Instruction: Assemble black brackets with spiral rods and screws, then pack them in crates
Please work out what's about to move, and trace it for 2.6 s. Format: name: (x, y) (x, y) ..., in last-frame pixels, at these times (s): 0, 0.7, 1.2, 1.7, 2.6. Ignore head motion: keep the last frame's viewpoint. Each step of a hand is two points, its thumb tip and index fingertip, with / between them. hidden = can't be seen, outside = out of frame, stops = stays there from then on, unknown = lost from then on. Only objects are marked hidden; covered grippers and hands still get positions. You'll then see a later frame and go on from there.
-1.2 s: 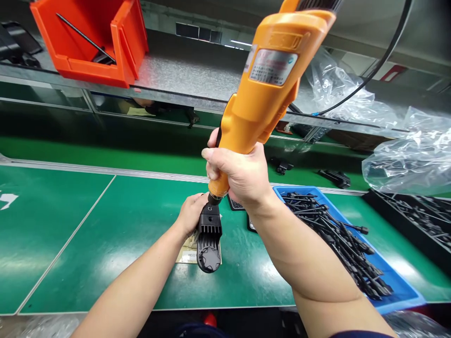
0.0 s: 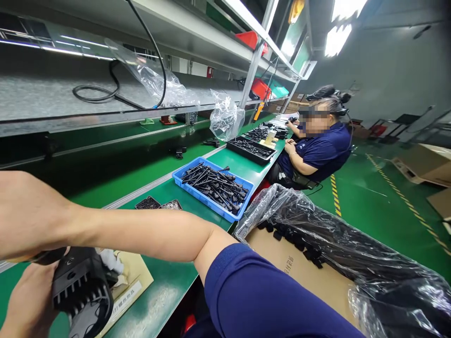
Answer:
orange electric screwdriver: hidden hidden (105, 127) (99, 115) (99, 115)
black clamp bracket: hidden hidden outside outside (12, 240)

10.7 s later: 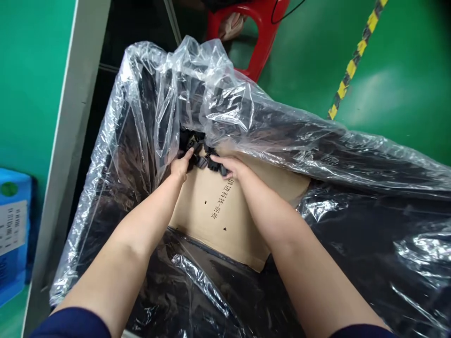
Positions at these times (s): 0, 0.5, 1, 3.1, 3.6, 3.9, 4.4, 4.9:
handful of black plastic clips: (204, 160) (205, 169) (193, 229) hidden hidden hidden outside hidden
handful of black plastic clips: hidden (197, 146) (197, 146) (197, 146) (196, 144) (197, 165) (187, 202) outside
left hand: (194, 146)/(186, 149) (203, 160)/(203, 164) (180, 240)/(182, 228) (191, 163)/(176, 152) unknown
right hand: (210, 154)/(217, 156) (203, 165)/(211, 158) (183, 246)/(196, 219) (211, 176)/(220, 167) (198, 138)/(205, 133) (199, 159)/(207, 157) (203, 208)/(201, 200) outside

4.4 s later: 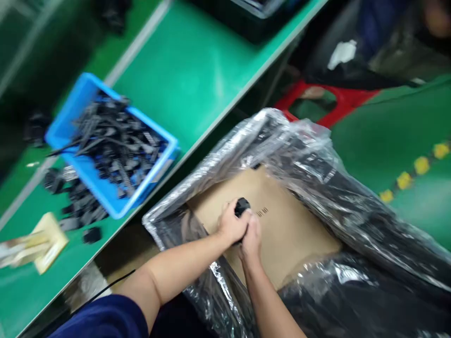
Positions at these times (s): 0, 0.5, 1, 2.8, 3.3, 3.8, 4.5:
handful of black plastic clips: (242, 207) (19, 234) (66, 198) hidden hidden hidden hidden
handful of black plastic clips: hidden hidden hidden (242, 187) (240, 184) (239, 182) (238, 223)
left hand: (247, 210)/(240, 200) (30, 231)/(37, 217) (67, 195)/(62, 190) unknown
right hand: (251, 217)/(246, 212) (34, 240)/(51, 210) (79, 194)/(89, 180) (238, 189)/(244, 186) (245, 163)/(251, 152) (241, 196)/(238, 182) (231, 229)/(237, 225)

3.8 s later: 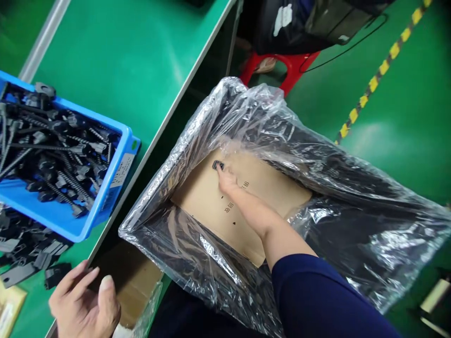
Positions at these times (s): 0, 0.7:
handful of black plastic clips: (218, 166) (225, 204)
left hand: (114, 275)/(100, 270) (189, 257)/(182, 245)
right hand: (223, 179)/(218, 166) (220, 213)/(225, 207)

